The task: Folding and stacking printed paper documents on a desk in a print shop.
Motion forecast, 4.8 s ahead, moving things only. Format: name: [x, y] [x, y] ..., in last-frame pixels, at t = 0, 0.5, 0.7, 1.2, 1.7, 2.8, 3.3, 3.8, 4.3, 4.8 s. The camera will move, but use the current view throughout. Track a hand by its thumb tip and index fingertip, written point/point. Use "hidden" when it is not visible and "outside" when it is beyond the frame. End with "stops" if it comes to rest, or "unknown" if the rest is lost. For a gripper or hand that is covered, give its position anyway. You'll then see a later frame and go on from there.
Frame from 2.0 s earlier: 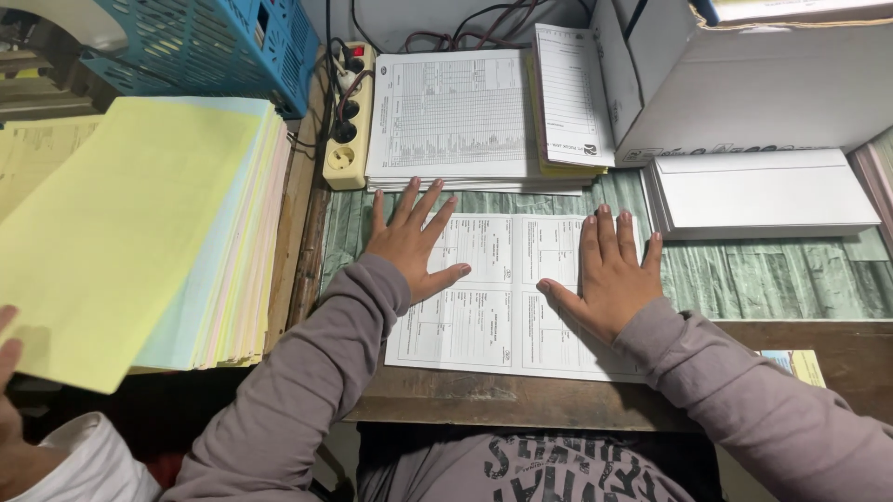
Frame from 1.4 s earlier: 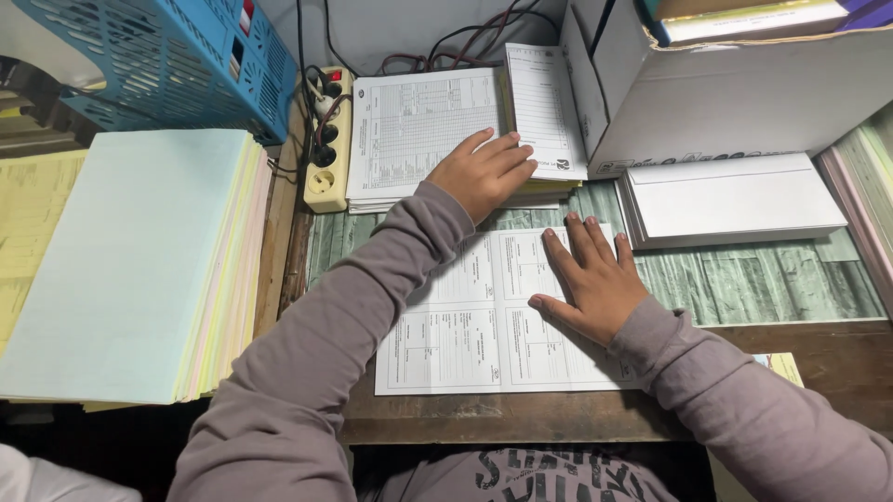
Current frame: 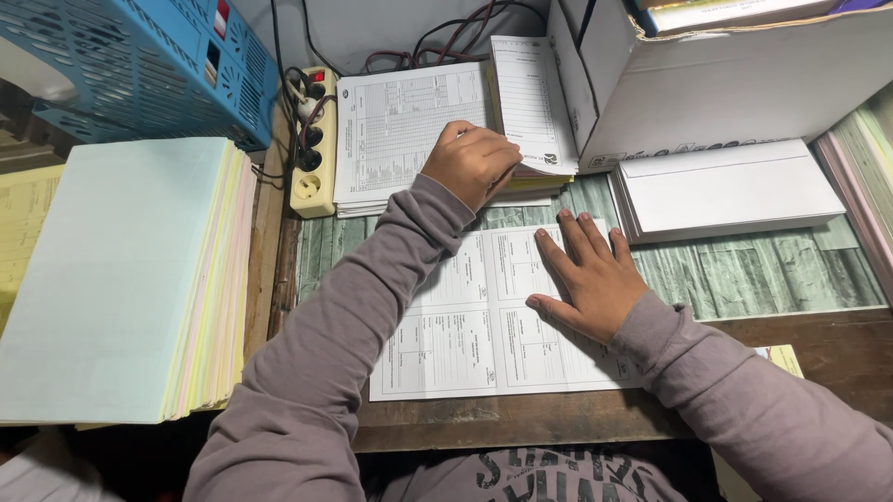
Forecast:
white creased printed form with table and logo: [534, 106] [534, 101] [536, 98] [543, 144] [556, 285] [543, 282] [518, 276] [493, 263] [496, 311] [493, 317]
left hand: [515, 161]/[515, 160] [515, 154]/[516, 155] [516, 149]/[520, 150] [490, 165]/[491, 153] [527, 332]/[508, 239] [507, 291]/[500, 234] [425, 280]/[446, 263] [423, 247]/[408, 190] [405, 325]/[381, 223] [417, 284]/[398, 220]
right hand: [529, 299]/[538, 234] [527, 298]/[537, 236] [528, 300]/[538, 235] [547, 262]/[617, 170] [543, 331]/[529, 281] [544, 305]/[533, 271] [607, 277]/[592, 256] [589, 260]/[567, 253] [593, 314]/[643, 322] [588, 317]/[635, 326]

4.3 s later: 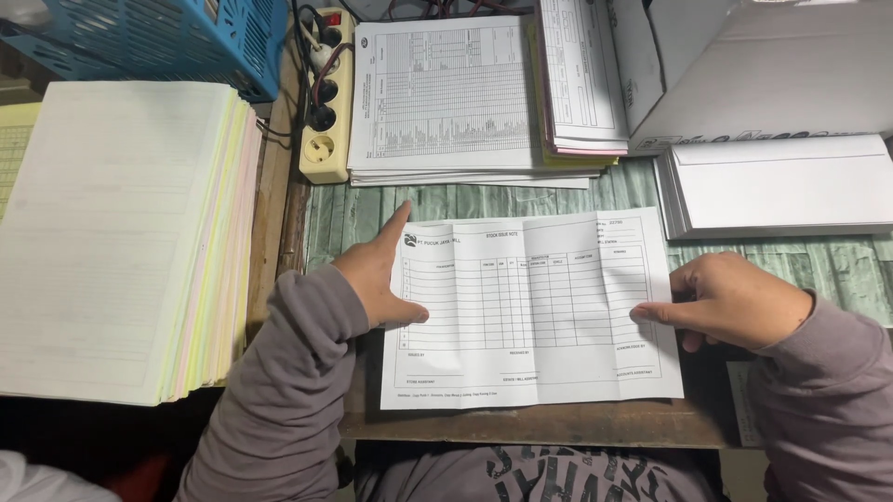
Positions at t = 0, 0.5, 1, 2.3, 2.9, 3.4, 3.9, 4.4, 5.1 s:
left hand: [431, 316]/[407, 199] [445, 272]/[429, 198] [524, 393]/[540, 320] [524, 375]/[555, 304] [483, 307]/[456, 219] [497, 335]/[488, 232] [520, 345]/[513, 236] [515, 344]/[497, 241] [525, 365]/[512, 253]
right hand: [635, 317]/[692, 331] [629, 319]/[682, 335] [621, 321]/[671, 345] [521, 337]/[518, 253] [557, 293]/[580, 218] [592, 261]/[605, 200] [561, 289]/[559, 221] [540, 316]/[548, 231] [538, 340]/[539, 250]

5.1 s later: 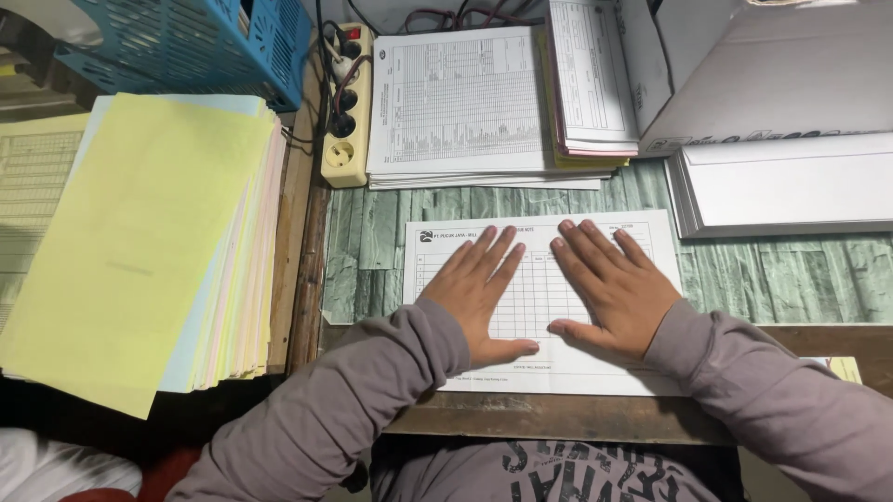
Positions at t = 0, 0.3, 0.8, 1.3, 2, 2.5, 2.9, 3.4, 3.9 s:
left hand: [536, 355]/[523, 246] [510, 321]/[473, 219] [507, 321]/[486, 222] [507, 312]/[502, 223] [509, 326]/[502, 222] [500, 317]/[491, 223] [518, 341]/[514, 247] [864, 431]/outside [758, 369]/[807, 326]
right hand: [549, 331]/[550, 244] [567, 301]/[580, 223] [560, 308]/[559, 227] [561, 307]/[558, 229] [560, 326]/[550, 237] [575, 291]/[564, 240] [558, 305]/[547, 234] [562, 303]/[553, 233] [569, 294]/[557, 232]

